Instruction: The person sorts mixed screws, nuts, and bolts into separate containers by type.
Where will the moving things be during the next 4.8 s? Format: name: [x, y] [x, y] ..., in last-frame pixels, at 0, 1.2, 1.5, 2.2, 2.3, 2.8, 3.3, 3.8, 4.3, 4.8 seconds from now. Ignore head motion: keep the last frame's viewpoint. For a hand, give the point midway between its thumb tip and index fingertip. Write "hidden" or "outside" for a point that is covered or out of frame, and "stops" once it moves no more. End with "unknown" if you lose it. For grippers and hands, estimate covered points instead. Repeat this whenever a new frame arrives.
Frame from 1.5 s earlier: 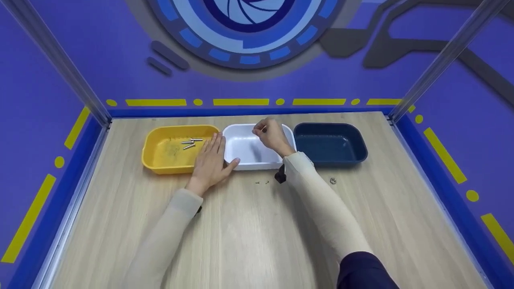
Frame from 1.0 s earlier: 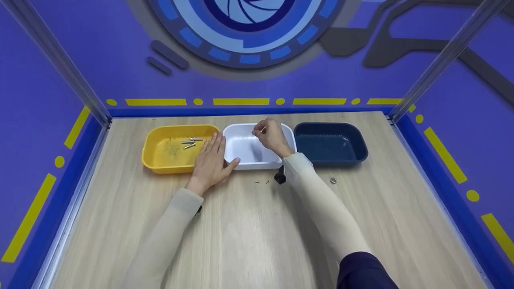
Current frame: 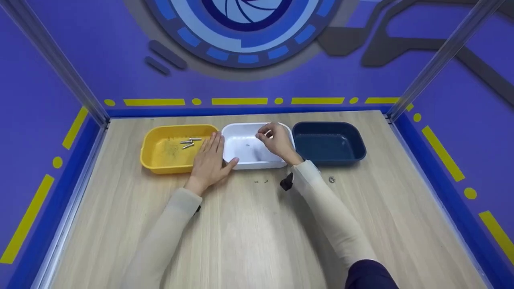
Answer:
right hand: [260, 138] [266, 157] [266, 164] [269, 177] [269, 178] [268, 182] [268, 184] [269, 185] [268, 184] [265, 178]

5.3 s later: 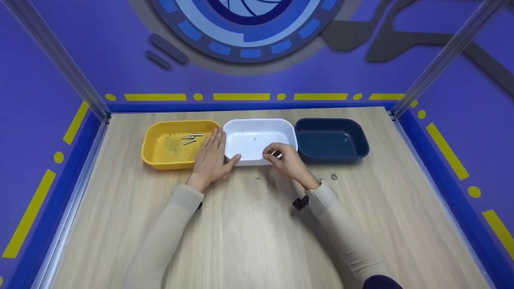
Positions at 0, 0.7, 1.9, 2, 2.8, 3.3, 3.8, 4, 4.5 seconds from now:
small screw: [264, 155] [261, 136] stops
right hand: [266, 159] [265, 140] [268, 131] [268, 131] [271, 136] [273, 145] [270, 162] [269, 167] [264, 176]

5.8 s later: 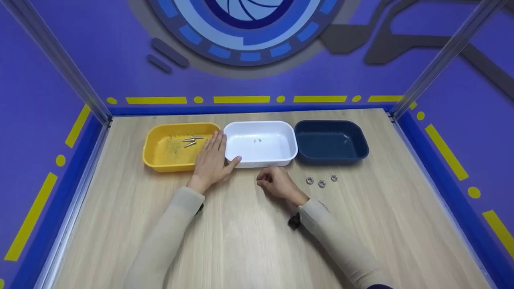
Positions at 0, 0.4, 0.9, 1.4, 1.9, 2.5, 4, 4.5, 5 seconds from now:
small screw: [258, 181] [258, 181] [256, 181] [258, 174] [259, 164] [260, 155] [256, 138] [259, 139] [256, 147]
right hand: [261, 184] [262, 185] [260, 183] [260, 179] [262, 169] [263, 159] [259, 141] stops

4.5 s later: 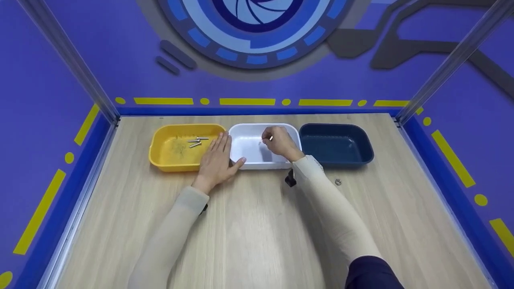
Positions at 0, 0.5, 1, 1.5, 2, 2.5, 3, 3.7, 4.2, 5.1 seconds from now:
right hand: [266, 143] [267, 143] [278, 143] [302, 143] [336, 142] [353, 146] [359, 151] [365, 150] stops

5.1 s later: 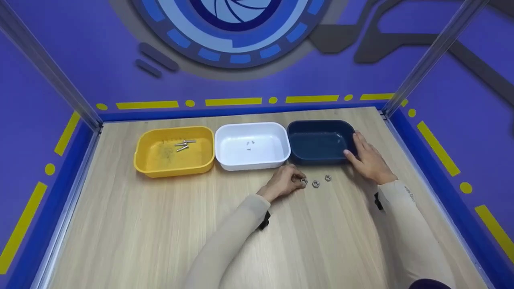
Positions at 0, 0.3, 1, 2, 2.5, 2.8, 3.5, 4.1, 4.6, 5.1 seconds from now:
steel hex nut: [304, 181] [304, 181] [311, 179] [318, 158] [319, 146] [321, 139] [317, 129] hidden hidden [295, 142]
left hand: [308, 184] [308, 185] [315, 183] [322, 161] [323, 150] [325, 144] [320, 132] [318, 133] [325, 140] [327, 155]

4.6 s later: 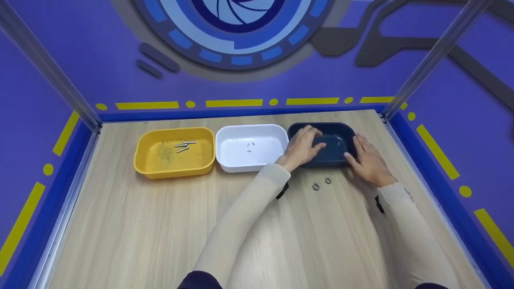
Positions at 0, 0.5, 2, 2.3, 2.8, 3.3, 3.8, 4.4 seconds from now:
steel hex nut: [316, 186] [316, 186] [316, 186] [316, 186] [316, 185] [318, 184] [326, 177] [322, 153]
left hand: [326, 143] [327, 157] [321, 188] [321, 189] [321, 188] [323, 188] [330, 182] [326, 156]

